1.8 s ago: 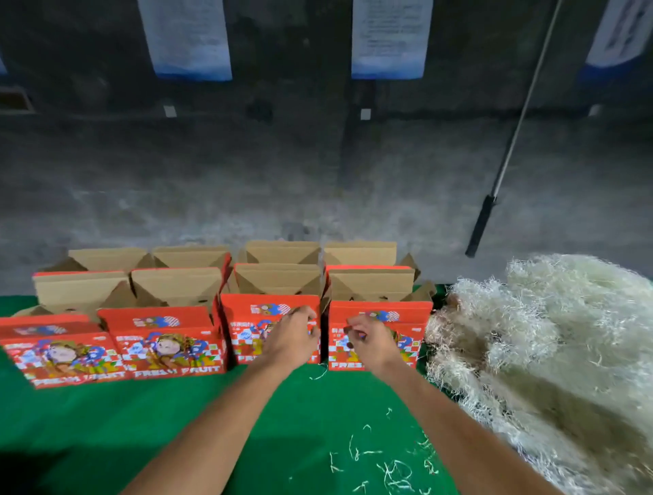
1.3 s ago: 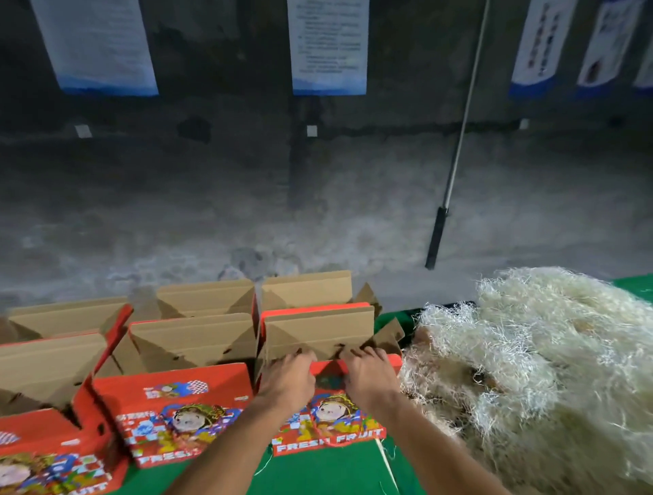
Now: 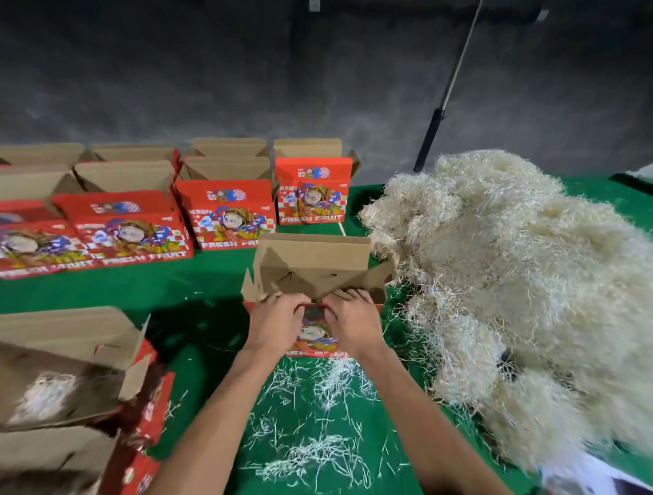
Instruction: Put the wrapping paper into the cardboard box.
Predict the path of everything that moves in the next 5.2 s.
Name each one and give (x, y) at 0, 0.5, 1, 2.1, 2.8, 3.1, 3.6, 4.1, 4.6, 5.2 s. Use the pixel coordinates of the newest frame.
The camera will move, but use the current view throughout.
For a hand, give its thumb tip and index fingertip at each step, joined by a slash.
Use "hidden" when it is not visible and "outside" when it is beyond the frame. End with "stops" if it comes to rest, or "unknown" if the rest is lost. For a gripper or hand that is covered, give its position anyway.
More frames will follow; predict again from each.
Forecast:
red fresh fruit cardboard box: (315, 293) (301, 326) (300, 341) stops
bunch of white shredded paper: hidden hidden hidden (476, 361) (433, 275) (383, 256) (312, 269) (304, 264) (296, 265) (304, 264)
left hand: (301, 304)/(310, 301) (288, 369)/(295, 362) (386, 361)/(393, 339) (473, 366)/(440, 343) (427, 272)/(407, 269) (361, 255)/(358, 260) (298, 246)/(287, 245) (264, 233)/(251, 252) (241, 249)/(228, 252) (263, 259)/(258, 256)
right hand: (329, 308)/(327, 308) (319, 372)/(313, 369) (387, 376)/(384, 355) (504, 408)/(510, 383) (459, 309)/(463, 317) (425, 239)/(402, 248) (313, 260)/(324, 237) (341, 223)/(348, 226) (349, 226)/(355, 225) (347, 224)/(344, 230)

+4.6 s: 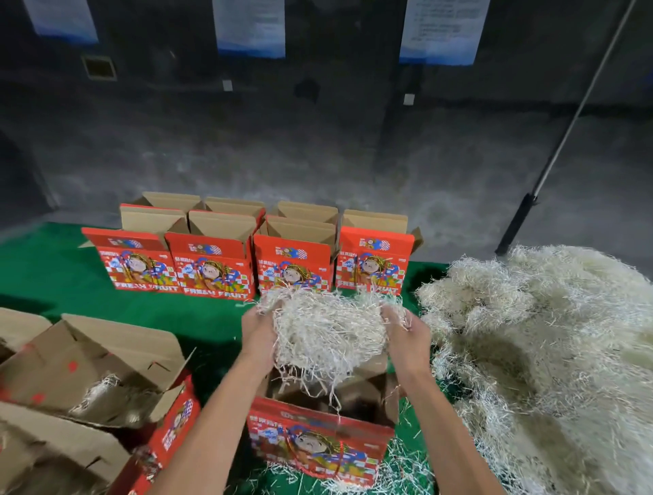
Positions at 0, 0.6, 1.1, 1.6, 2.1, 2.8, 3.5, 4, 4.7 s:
bunch of white shredded paper: (326, 333) (333, 334) (323, 337) (323, 376) (327, 419) (311, 402) (304, 389) (311, 395) (304, 386)
left hand: (280, 306)/(270, 307) (297, 320)/(295, 316) (291, 316)/(258, 313) (298, 358)/(284, 350) (314, 427)/(303, 403) (299, 405)/(291, 389) (273, 382)/(274, 380) (275, 386)/(267, 380) (248, 376)/(239, 372)
right hand: (384, 307)/(393, 305) (379, 305)/(379, 309) (373, 320)/(369, 316) (349, 357)/(364, 351) (349, 404)/(361, 386) (321, 401)/(331, 375) (350, 373)/(352, 373) (344, 404)/(340, 373) (362, 374)/(376, 371)

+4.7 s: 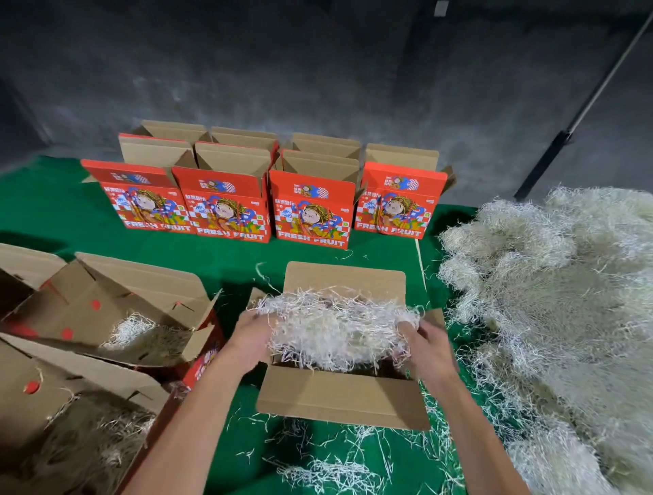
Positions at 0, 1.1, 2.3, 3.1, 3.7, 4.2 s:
bunch of white shredded paper: (337, 330) (338, 358) (337, 368) (332, 366) (338, 364) (334, 372)
left hand: (278, 319)/(268, 314) (312, 360)/(315, 362) (314, 363)/(305, 359) (314, 378)/(309, 380) (313, 365)/(318, 357) (313, 366)/(310, 351)
right hand: (399, 320)/(410, 317) (349, 358)/(349, 357) (369, 358)/(368, 354) (345, 387)/(349, 388) (360, 351)/(355, 350) (350, 372)/(354, 351)

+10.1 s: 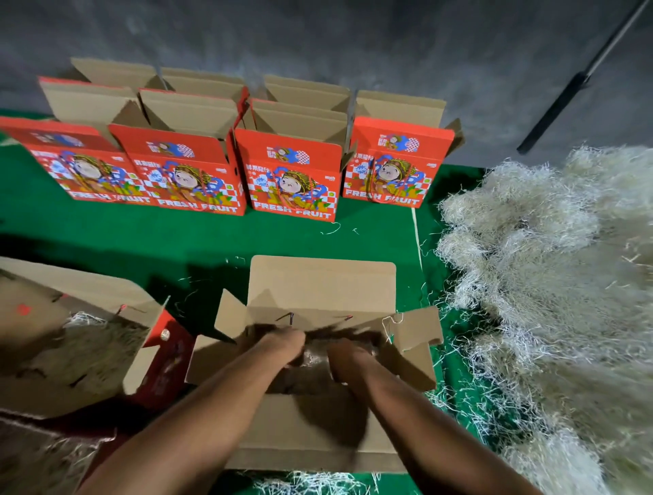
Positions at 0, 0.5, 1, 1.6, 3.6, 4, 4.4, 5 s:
red fresh fruit cardboard box: (318, 362) (318, 362) (318, 362) (318, 373) outside outside outside outside
bunch of white shredded paper: (315, 364) (315, 367) (314, 371) outside outside outside hidden hidden

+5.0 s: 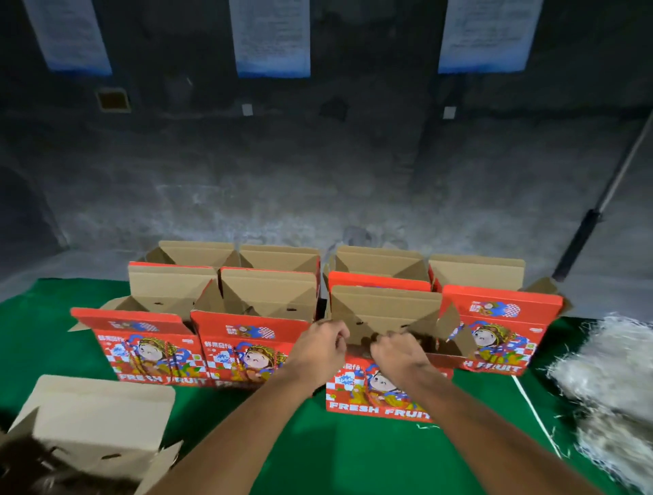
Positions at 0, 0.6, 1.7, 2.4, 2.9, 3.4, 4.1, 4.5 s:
red fresh fruit cardboard box: (388, 357) outside outside stops
left hand: (340, 337)/(349, 338) outside outside outside unknown
right hand: (389, 351)/(382, 349) outside outside unknown

